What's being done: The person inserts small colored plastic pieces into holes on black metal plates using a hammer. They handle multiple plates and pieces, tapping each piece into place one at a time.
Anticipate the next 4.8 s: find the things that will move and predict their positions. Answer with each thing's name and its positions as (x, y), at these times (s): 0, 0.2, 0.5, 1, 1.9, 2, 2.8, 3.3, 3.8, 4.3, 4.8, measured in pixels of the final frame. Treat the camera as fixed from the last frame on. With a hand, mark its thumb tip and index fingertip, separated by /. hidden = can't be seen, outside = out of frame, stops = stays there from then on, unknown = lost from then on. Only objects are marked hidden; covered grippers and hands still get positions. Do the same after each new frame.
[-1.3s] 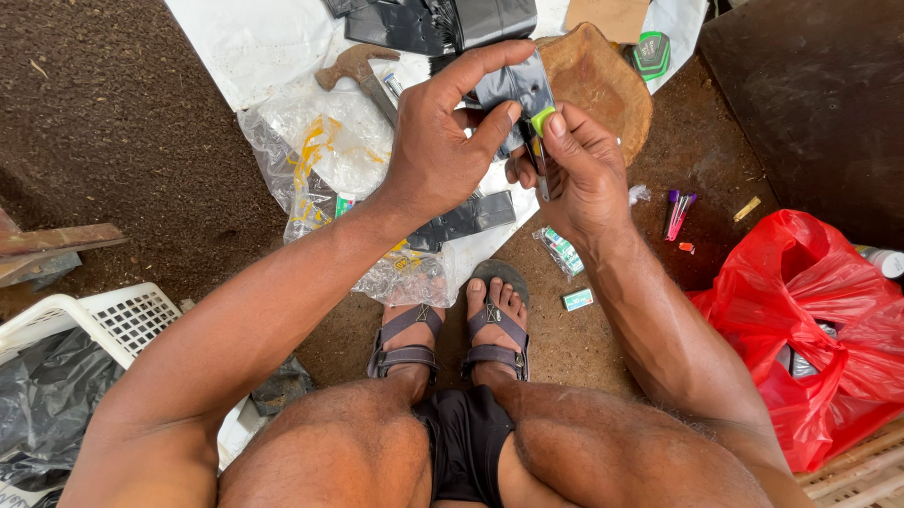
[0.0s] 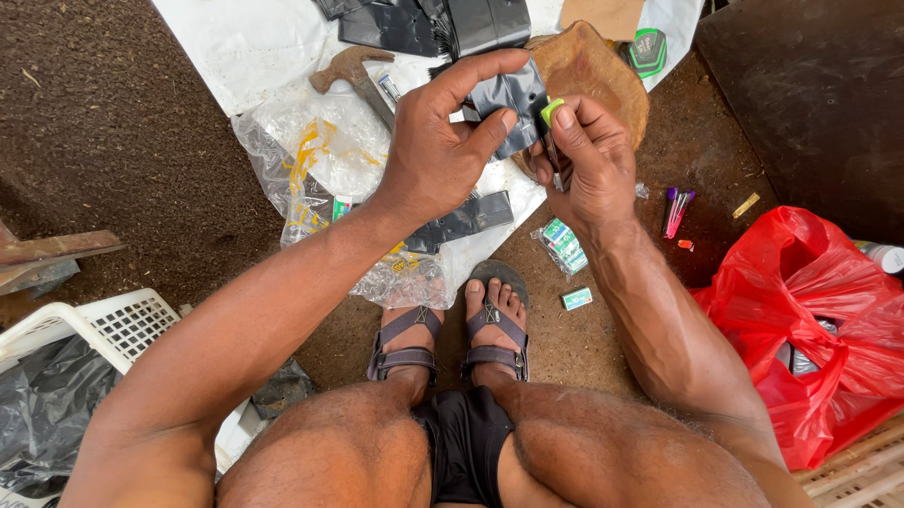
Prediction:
metal stapler with lime green tips: (552, 135) (554, 135) (534, 151) (518, 154) (607, 114) (610, 115) (590, 123) (558, 140) (517, 154) stops
left hand: (507, 116)/(521, 59) (501, 98)/(518, 59) (485, 83)/(503, 44) (491, 91)/(509, 54) (480, 114)/(475, 39) (490, 95)/(516, 72) (483, 94)/(511, 72) (481, 88)/(492, 53) (479, 85)/(494, 54) (486, 95)/(498, 65) (486, 98)/(497, 69)
right hand: (564, 109)/(546, 115) (573, 112)/(542, 115) (554, 130)/(519, 135) (532, 130)/(510, 139) (554, 110)/(565, 59) (555, 119)/(569, 83) (549, 119)/(545, 126) (556, 132)/(532, 119) (532, 137)/(499, 124) (529, 133)/(501, 131) (523, 132)/(507, 132)

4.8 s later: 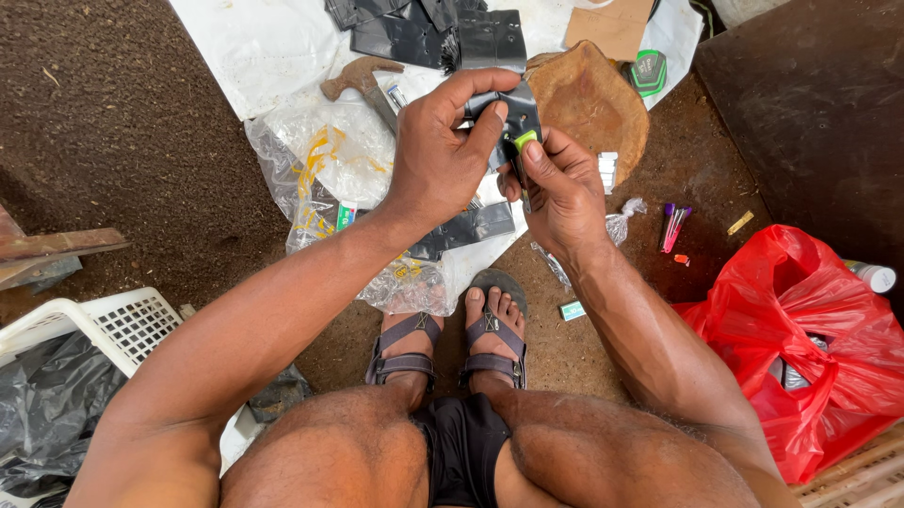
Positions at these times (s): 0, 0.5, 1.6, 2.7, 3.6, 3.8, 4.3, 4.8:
metal stapler with lime green tips: (521, 159) (545, 158) (520, 172) (576, 150) (596, 139) (554, 162) (535, 159) (538, 155)
left hand: (498, 110)/(510, 83) (499, 106)/(508, 77) (508, 110)/(519, 80) (498, 113)/(482, 56) (499, 111)/(516, 84) (494, 103)/(509, 68) (512, 109)/(527, 67) (513, 111)/(526, 70)
right hand: (532, 144)/(516, 143) (559, 138)/(533, 126) (535, 158)/(511, 152) (525, 154)/(537, 151) (542, 144)/(553, 136) (576, 154)/(542, 133) (552, 142)/(521, 123) (557, 134)/(529, 130)

